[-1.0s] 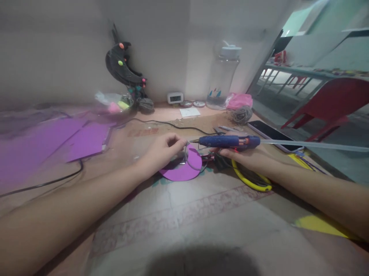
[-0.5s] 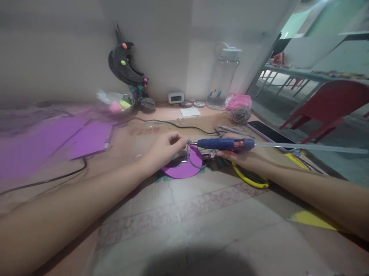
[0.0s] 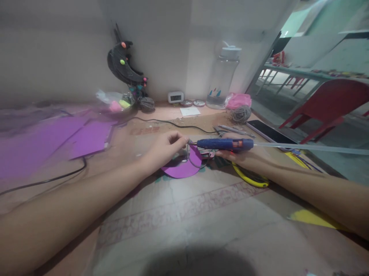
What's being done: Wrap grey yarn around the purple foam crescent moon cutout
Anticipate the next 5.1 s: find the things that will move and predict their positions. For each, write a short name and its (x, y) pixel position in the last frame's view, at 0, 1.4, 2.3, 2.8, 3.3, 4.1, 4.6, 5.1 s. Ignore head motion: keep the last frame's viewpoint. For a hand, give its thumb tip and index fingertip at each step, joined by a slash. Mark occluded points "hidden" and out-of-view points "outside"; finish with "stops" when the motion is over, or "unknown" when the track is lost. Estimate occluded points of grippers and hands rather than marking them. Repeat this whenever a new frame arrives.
purple foam crescent moon: (189, 169) (190, 168) (190, 168) (191, 170) (191, 171) (190, 157) (190, 160) (192, 166)
blue hot glue gun: (224, 144) (225, 143) (230, 129) (207, 97) (199, 102) (202, 101) stops
pink thread snips: (206, 155) (206, 155) (206, 155) (206, 155) (206, 155) (206, 167) (214, 176) (196, 136)
grey yarn strand: (191, 160) (191, 159) (193, 158) (194, 161) (194, 162) (190, 148) (194, 146) (193, 146)
left hand: (189, 139)/(185, 147) (189, 138)/(184, 146) (189, 138)/(185, 147) (191, 140)/(185, 148) (190, 141)/(186, 149) (182, 129)/(179, 139) (184, 131)/(181, 141) (188, 136)/(184, 145)
right hand: (212, 151)/(223, 151) (214, 149)/(224, 150) (222, 136)/(221, 141) (205, 106)/(206, 104) (201, 109)/(202, 104) (204, 162)/(193, 141) (216, 170)/(205, 162) (205, 152)/(195, 142)

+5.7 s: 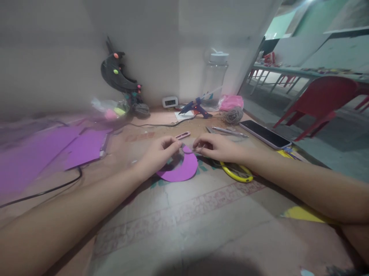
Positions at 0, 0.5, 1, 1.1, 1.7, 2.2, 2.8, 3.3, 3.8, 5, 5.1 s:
purple foam crescent moon: (187, 170) (187, 172) (186, 172) (186, 174) (189, 177) (190, 178) (191, 179) (191, 183) (195, 184) (190, 164) (190, 164)
grey yarn strand: (189, 152) (197, 144) (190, 150) (190, 149) (190, 150) (191, 150) (191, 151) (191, 151) (193, 152) (190, 138) (190, 138)
left hand: (183, 142)/(179, 151) (183, 144)/(179, 153) (183, 144)/(179, 153) (184, 144)/(179, 154) (185, 148)/(182, 155) (186, 149)/(183, 157) (187, 150)/(183, 157) (188, 151)/(185, 160) (189, 152)/(186, 160) (180, 136)/(179, 145) (180, 136)/(181, 142)
right hand: (197, 152)/(193, 148) (209, 138)/(208, 144) (193, 154)/(188, 144) (194, 153)/(191, 145) (195, 148)/(197, 149) (195, 146)/(197, 148) (195, 147)/(196, 149) (195, 147)/(197, 150) (195, 147)/(196, 149) (193, 150)/(203, 157) (193, 148)/(204, 158)

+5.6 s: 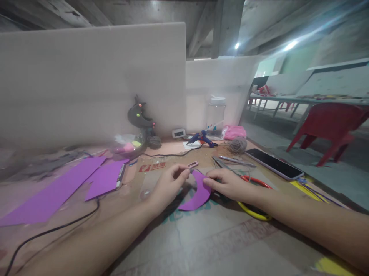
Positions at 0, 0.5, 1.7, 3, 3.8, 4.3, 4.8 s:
purple foam crescent moon: (199, 199) (204, 207) (211, 222) (203, 199) (202, 199) (201, 199) (201, 202)
grey yarn strand: (197, 170) (198, 176) (203, 184) (201, 171) stops
left hand: (190, 171)/(190, 174) (194, 176)/(193, 181) (200, 186)/(200, 190) (190, 170)/(193, 174) (191, 176)/(193, 170) (190, 174)/(192, 171) (190, 175)/(192, 176)
right hand: (202, 180)/(212, 190) (204, 175)/(197, 167) (202, 177)/(205, 180) (203, 178)/(210, 188) (204, 180)/(213, 190) (204, 183)/(214, 192) (204, 186)/(214, 194)

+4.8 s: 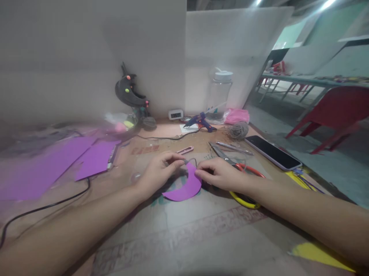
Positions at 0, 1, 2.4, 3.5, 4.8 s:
purple foam crescent moon: (191, 188) (189, 190) (191, 195) (192, 195) (191, 190)
grey yarn strand: (194, 159) (193, 162) (191, 169) (191, 168) (191, 166)
left hand: (183, 161)/(185, 162) (184, 162)/(186, 162) (189, 167)/(186, 170) (188, 166)/(185, 168) (185, 160)/(184, 163)
right hand: (196, 173)/(205, 180) (195, 178)/(205, 183) (195, 170)/(194, 168) (193, 174)/(197, 176) (192, 172)/(202, 179)

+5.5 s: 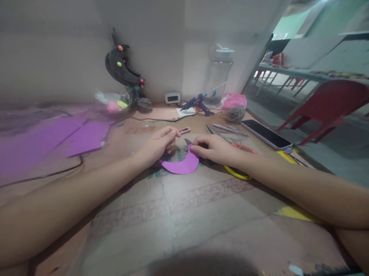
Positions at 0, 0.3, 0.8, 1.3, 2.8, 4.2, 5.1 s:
purple foam crescent moon: (189, 164) (188, 164) (188, 168) (188, 169) (188, 173) (185, 172) (185, 172)
pink thread snips: (184, 131) (184, 131) (184, 131) (181, 132) (186, 145) (195, 127) (191, 146)
grey yarn strand: (189, 142) (189, 142) (188, 144) (188, 145) (188, 150) (192, 145) (192, 149)
left hand: (178, 130)/(178, 137) (182, 135)/(181, 139) (181, 136)/(182, 138) (177, 130)/(173, 143) (184, 149)/(189, 141) (183, 141)/(179, 152) (184, 141)/(179, 151)
right hand: (189, 148)/(199, 155) (190, 148)/(199, 155) (189, 150)/(198, 156) (188, 151)/(197, 157) (190, 152)/(195, 158) (203, 131)/(195, 120) (197, 147)/(188, 146)

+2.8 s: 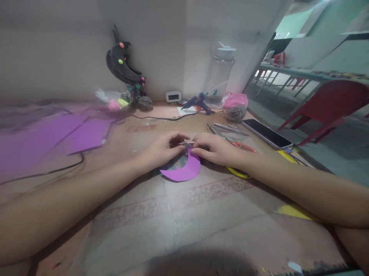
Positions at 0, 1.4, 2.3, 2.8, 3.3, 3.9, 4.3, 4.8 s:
pink thread snips: (187, 143) (196, 125) (192, 145) stops
left hand: (186, 147)/(190, 140) (185, 139)/(180, 151) (185, 139)/(180, 150) (184, 140)/(180, 149) (184, 139)/(176, 149) stops
right hand: (191, 151)/(196, 156) (204, 129)/(196, 119) (198, 146)/(189, 145) (195, 146)/(189, 139) (195, 146)/(190, 140) (195, 147)/(190, 142) stops

